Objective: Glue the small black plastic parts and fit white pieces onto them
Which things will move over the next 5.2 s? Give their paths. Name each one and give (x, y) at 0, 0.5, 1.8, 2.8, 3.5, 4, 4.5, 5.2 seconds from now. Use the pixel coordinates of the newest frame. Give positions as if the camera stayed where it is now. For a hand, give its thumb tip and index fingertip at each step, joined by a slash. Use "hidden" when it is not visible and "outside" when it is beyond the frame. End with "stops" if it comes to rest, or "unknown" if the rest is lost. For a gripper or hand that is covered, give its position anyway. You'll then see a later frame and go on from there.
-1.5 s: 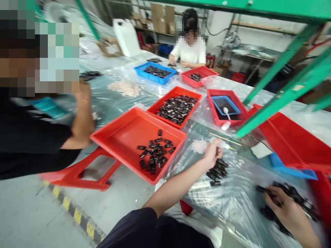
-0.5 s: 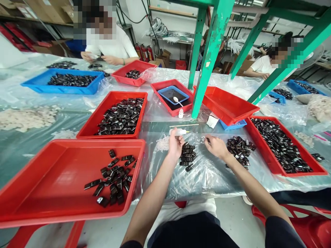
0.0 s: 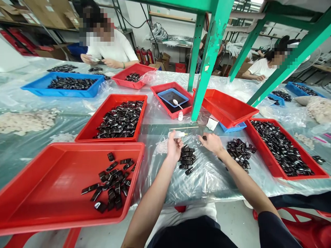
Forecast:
small black plastic part: (204, 138) (196, 138) (197, 139) (197, 139) (196, 138) (196, 138) (196, 138) (199, 136)
left hand: (175, 128)/(177, 136) (175, 128)/(177, 135) (183, 129)/(181, 140) (182, 129)/(181, 140) (182, 129)/(180, 138) (182, 129)/(180, 139) (182, 129)/(180, 138) (177, 127)/(177, 136)
right hand: (200, 135)/(203, 139) (196, 139)/(192, 137) (198, 140)/(194, 138) (200, 138)/(193, 138) (198, 140)/(195, 137) (198, 141)/(195, 137) (198, 141)/(195, 137) (200, 138)/(199, 136)

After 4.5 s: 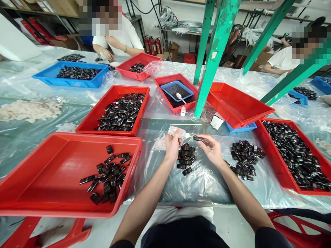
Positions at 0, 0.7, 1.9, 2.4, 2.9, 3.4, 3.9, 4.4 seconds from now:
small black plastic part: (197, 138) (201, 135) (199, 155) stops
small black plastic part: hidden hidden hidden (220, 149) (207, 137) (208, 139) (208, 139) (210, 136)
left hand: (182, 127)/(179, 137) (176, 125)/(176, 134) (175, 124)/(176, 134) (175, 123)/(176, 133) (176, 125)/(176, 133) stops
right hand: (198, 141)/(196, 137) (202, 138)/(200, 135) (213, 160)/(213, 155) (220, 150)/(219, 150) (204, 136)/(206, 141) (205, 138)/(206, 142) (204, 138)/(205, 142) (211, 131)/(205, 139)

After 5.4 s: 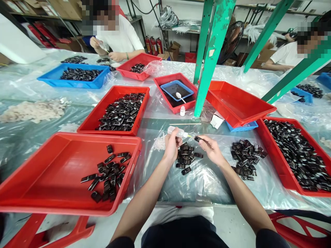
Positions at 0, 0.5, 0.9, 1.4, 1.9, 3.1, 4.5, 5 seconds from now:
small translucent glue bottle: (177, 132) (178, 133) (178, 133) (178, 132) (177, 131) (177, 132) (152, 118) (156, 120)
small black plastic part: (198, 139) (196, 140) (196, 140) (196, 140) (196, 138) (196, 139) (206, 130) (203, 131)
left hand: (180, 127)/(178, 137) (182, 128)/(180, 139) (183, 128)/(179, 139) (183, 128)/(179, 139) (181, 127)/(178, 137) (182, 127)/(179, 137) (161, 120)/(153, 117) (197, 148)/(195, 146)
right hand: (199, 140)/(194, 139) (198, 141)/(193, 140) (198, 141)/(193, 140) (197, 142)/(192, 140) (198, 139)/(192, 136) (196, 142)/(193, 136) (206, 133)/(205, 130) (204, 133)/(203, 130)

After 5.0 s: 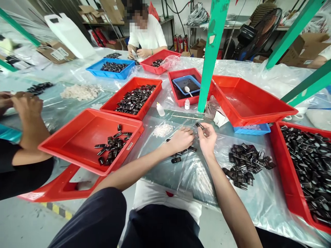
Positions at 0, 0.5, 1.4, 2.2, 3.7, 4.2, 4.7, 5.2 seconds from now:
small black plastic part: (192, 149) (192, 149) (192, 149) (192, 149) (199, 141) (193, 134) (198, 139) (201, 136)
small black plastic part: (199, 125) (195, 127) (190, 133) hidden (191, 139) (178, 130) hidden hidden
left hand: (193, 142)/(191, 141) (190, 124)/(190, 125) (189, 134)/(189, 134) (189, 139)/(188, 141) (188, 136)/(188, 138) (187, 129)/(187, 133) (182, 126)/(184, 127) (183, 135)/(184, 135)
right hand: (199, 127)/(200, 125) (193, 129)/(195, 127) (189, 135)/(190, 133) (191, 132)/(197, 143) (187, 141)/(193, 145) (184, 132)/(188, 134) (193, 128)/(197, 135) (189, 130)/(194, 134)

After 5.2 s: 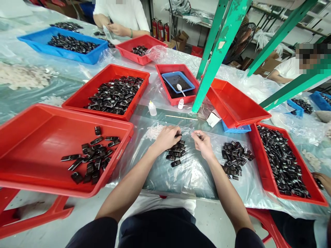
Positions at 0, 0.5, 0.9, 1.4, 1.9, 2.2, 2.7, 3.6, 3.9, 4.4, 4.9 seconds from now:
small black plastic part: (201, 137) (199, 137) (205, 135) (202, 137) (202, 137) (200, 139) (193, 148) (195, 141) (205, 136) stops
small black plastic part: (178, 134) (188, 131) (194, 127) (191, 130) (190, 132) (188, 132) (186, 139) hidden hidden hidden hidden
small black plastic part: hidden hidden hidden hidden hidden hidden hidden (183, 135) (195, 129) (193, 129) (191, 130)
left hand: (180, 136)/(181, 136) (187, 133)/(187, 126) (184, 135)/(183, 137) (187, 128)/(186, 128) (187, 132)/(186, 131) (187, 130)/(186, 129) (193, 138)/(193, 130) (188, 137)/(187, 136) (185, 133)/(187, 134) (186, 126)/(185, 128) (188, 128)/(186, 130)
right hand: (191, 133)/(193, 135) (191, 135)/(192, 135) (197, 131)/(197, 132) (193, 133)/(193, 134) (192, 135)/(192, 135) (190, 136)/(191, 138) (189, 129)/(187, 140) (188, 138)/(186, 136) (197, 132)/(197, 131) (194, 131)/(195, 131) (192, 133)/(193, 132)

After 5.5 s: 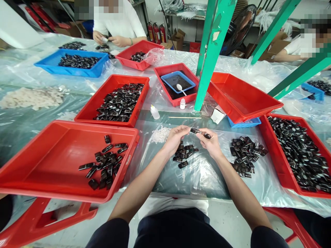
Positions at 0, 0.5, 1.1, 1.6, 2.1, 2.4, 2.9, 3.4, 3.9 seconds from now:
small black plastic part: (207, 136) (205, 137) (210, 139) (208, 135) (216, 132) (215, 132) (208, 139) (206, 141) (205, 142)
small black plastic part: hidden hidden (191, 146) (191, 134) (203, 127) (202, 128) (198, 129) (196, 130) (196, 132)
left hand: (192, 129)/(190, 131) (192, 129)/(190, 127) (197, 147)/(195, 145) (195, 137)/(195, 132) (192, 132)/(193, 132) (193, 133)/(193, 136) (193, 130)/(190, 131) stops
right hand: (196, 133)/(197, 132) (195, 132)/(196, 134) (207, 125)/(205, 131) (197, 132)/(197, 134) (207, 125)/(207, 130) (206, 125)/(206, 131) (202, 127)/(204, 135) (201, 128)/(202, 136) (200, 129)/(200, 135)

